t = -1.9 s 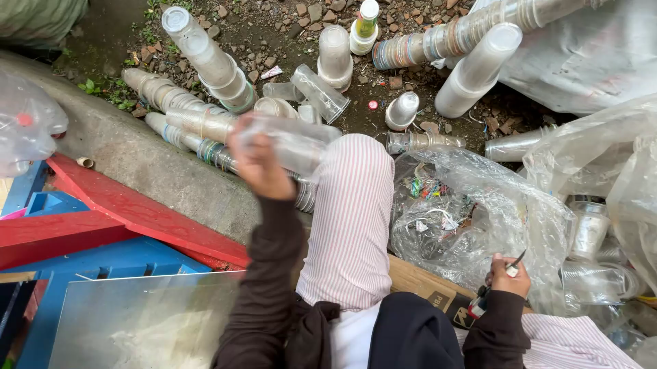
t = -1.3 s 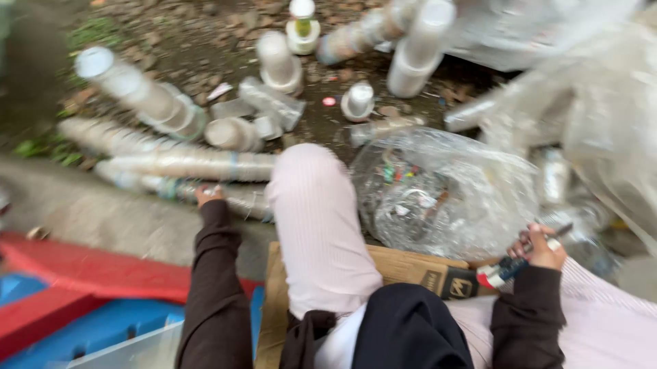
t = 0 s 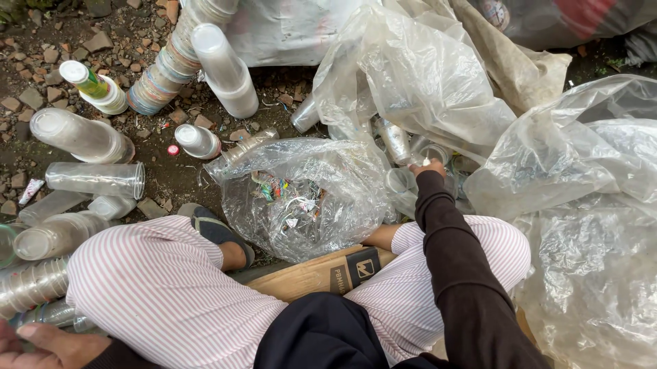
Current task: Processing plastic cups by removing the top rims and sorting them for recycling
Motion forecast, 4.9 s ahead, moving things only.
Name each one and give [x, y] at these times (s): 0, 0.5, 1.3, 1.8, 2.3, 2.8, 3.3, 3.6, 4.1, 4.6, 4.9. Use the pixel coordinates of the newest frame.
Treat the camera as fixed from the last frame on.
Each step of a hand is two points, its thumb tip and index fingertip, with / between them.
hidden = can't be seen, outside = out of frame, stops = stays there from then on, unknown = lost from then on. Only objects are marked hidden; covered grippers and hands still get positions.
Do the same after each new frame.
utility knife with red-tipped handle: [425, 166] [390, 224] [352, 251] [353, 241] [350, 244] [348, 245] [345, 262] [333, 248] [330, 239] [324, 237] [321, 236]
clear plastic cup with blue rim: [409, 179] [356, 191] [309, 216] [329, 206] [313, 208] [314, 221] [298, 225] [303, 224] [304, 218] stops
left hand: [27, 328]/outside [344, 247]/[321, 204] [318, 235]/[321, 229] [326, 217]/[299, 217] [326, 226]/[324, 233] [323, 227]/[328, 220] [314, 228]/[309, 221] [312, 229]/[313, 228] [316, 232]/[315, 224] [312, 234]/[312, 215] [312, 233]/[311, 211]
right hand: [409, 166]/[433, 162] [386, 176]/[393, 172] [337, 229]/[338, 224] [343, 215]/[345, 219] [334, 226]/[340, 227] [335, 220]/[338, 218] [350, 240]/[338, 245] [333, 241]/[329, 228] [331, 234]/[325, 222] [324, 230]/[321, 208] [321, 229]/[317, 214]

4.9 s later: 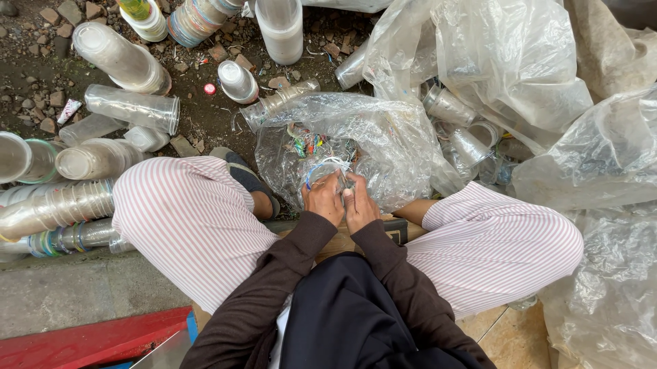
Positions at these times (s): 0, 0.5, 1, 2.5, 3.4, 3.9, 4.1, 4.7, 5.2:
utility knife with red-tipped handle: [347, 198] [355, 206] [380, 201] [362, 193] [361, 208] [367, 221] [365, 206] [367, 222] [380, 190]
clear plastic cup with blue rim: [325, 179] [332, 175] [336, 177] [334, 177] [332, 175] [334, 172] [336, 172] [336, 172] [340, 177]
left hand: [336, 195]/[338, 173] [342, 190]/[345, 177] [348, 197]/[344, 195] [338, 196]/[346, 189] [341, 189]/[346, 185] [340, 187]/[347, 181] [343, 187]/[348, 181] [342, 186]/[350, 180] [344, 196]/[355, 189]
right hand: [349, 191]/[346, 175] [363, 184]/[353, 173] [384, 173]/[376, 164] [356, 187]/[360, 184] [361, 198]/[360, 173] [365, 196]/[362, 173] [366, 193]/[359, 173] [365, 193]/[359, 172] [379, 182]/[378, 158]

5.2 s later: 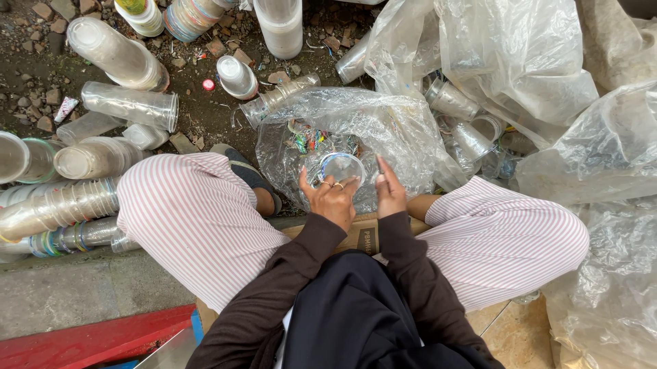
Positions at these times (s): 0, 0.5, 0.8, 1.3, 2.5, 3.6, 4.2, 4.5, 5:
utility knife with red-tipped handle: [382, 184] [375, 210] [387, 202] [398, 197] [380, 192] [393, 186] [406, 176] [429, 167] [394, 192]
clear plastic cup with blue rim: [342, 171] [344, 162] [358, 168] [376, 165] [341, 163] [350, 173] [363, 178] [361, 176] [362, 162]
left hand: [346, 190]/[357, 184] [347, 183]/[353, 181] [354, 188]/[360, 186] [365, 179]/[350, 156] [355, 178]/[353, 187] [366, 182]/[356, 191] [368, 182]/[358, 191] [360, 178]/[350, 190] [353, 174]/[344, 189]
right hand: [381, 176]/[380, 152] [378, 186]/[371, 165] [390, 174]/[381, 170] [393, 170]/[397, 171] [364, 189]/[374, 185] [377, 186]/[371, 170] [394, 168]/[394, 152] [426, 162]/[426, 145] [396, 173]/[385, 168]

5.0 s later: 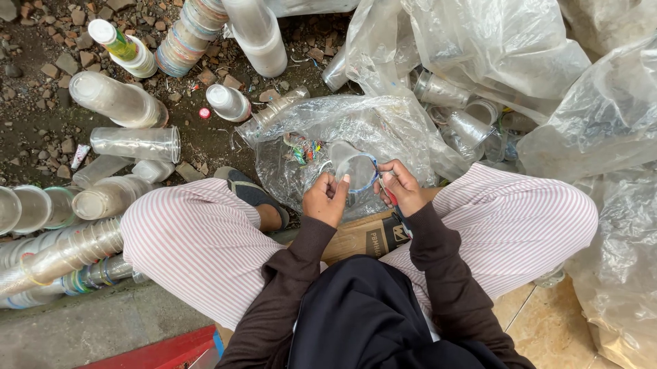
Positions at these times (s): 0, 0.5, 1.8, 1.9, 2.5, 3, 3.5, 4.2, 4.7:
utility knife with red-tipped handle: [389, 192] [386, 186] [377, 190] [382, 193] [381, 189] [371, 200] [360, 198] stops
clear plastic cup with blue rim: [352, 167] [348, 170] [335, 167] [332, 168] [342, 177] [332, 175] [330, 176] [328, 179] [334, 182]
left hand: [344, 181]/[338, 197] [342, 186]/[342, 197] [334, 185]/[323, 189] [333, 187]/[324, 191] [335, 194]/[326, 194] [347, 185]/[348, 190] [340, 191]/[346, 192] [342, 190]/[342, 192] [343, 195]/[347, 198]
right hand: [387, 172]/[377, 169] [382, 176]/[371, 171] [365, 187]/[361, 170] [364, 188]/[361, 171] [362, 183]/[367, 188] [364, 187]/[360, 180] [355, 198]/[359, 192] [361, 194]/[361, 189] [356, 191]/[360, 187]

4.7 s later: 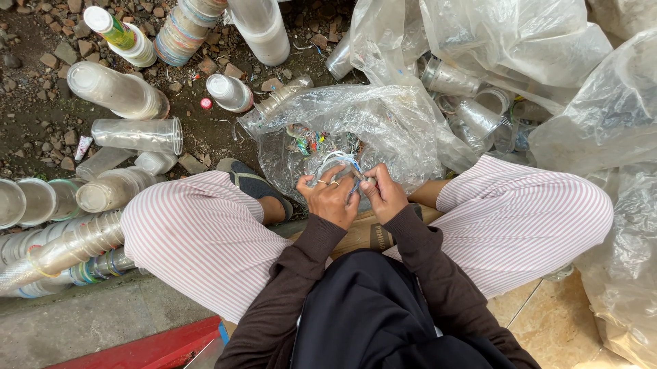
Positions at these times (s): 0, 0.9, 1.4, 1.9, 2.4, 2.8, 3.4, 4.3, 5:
utility knife with red-tipped handle: [370, 186] [397, 173] [386, 183] [397, 188] [384, 195] [365, 195] [406, 166] [382, 198] [376, 196]
clear plastic cup with blue rim: [340, 173] [339, 172] [345, 171] [365, 162] [343, 159] [338, 161] [343, 183] [336, 166] [339, 163]
left hand: [349, 187]/[353, 189] [350, 185]/[353, 188] [357, 186]/[356, 190] [373, 189]/[366, 171] [356, 181]/[348, 168] [348, 175]/[335, 170] [352, 197]/[344, 195] [345, 176]/[329, 177] [349, 177]/[335, 175]
right hand: [363, 183]/[367, 178] [396, 166]/[386, 151] [382, 174]/[372, 163] [384, 167]/[390, 170] [369, 173]/[373, 173] [361, 193]/[363, 182] [399, 166]/[404, 162] [366, 194]/[372, 164] [362, 197]/[356, 182]

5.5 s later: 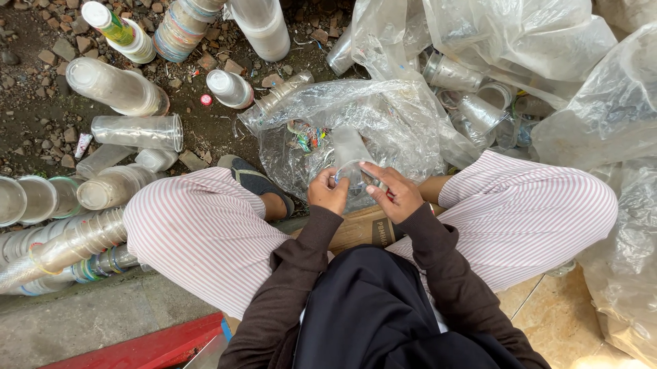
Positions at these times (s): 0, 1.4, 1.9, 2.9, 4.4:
utility knife with red-tipped handle: [380, 187] [369, 183] [372, 182] [401, 168] [401, 178]
clear plastic cup with blue rim: [351, 159] [348, 172] [348, 172] [359, 172] [369, 161]
left hand: [345, 182]/[339, 174] [352, 179]/[352, 165] [353, 179]/[352, 164] [349, 174]/[347, 157] [360, 170]/[352, 169]
right hand: [368, 188]/[363, 165] [363, 185]/[356, 166] [362, 184]/[358, 160] [395, 161]/[390, 142] [387, 164]/[386, 157]

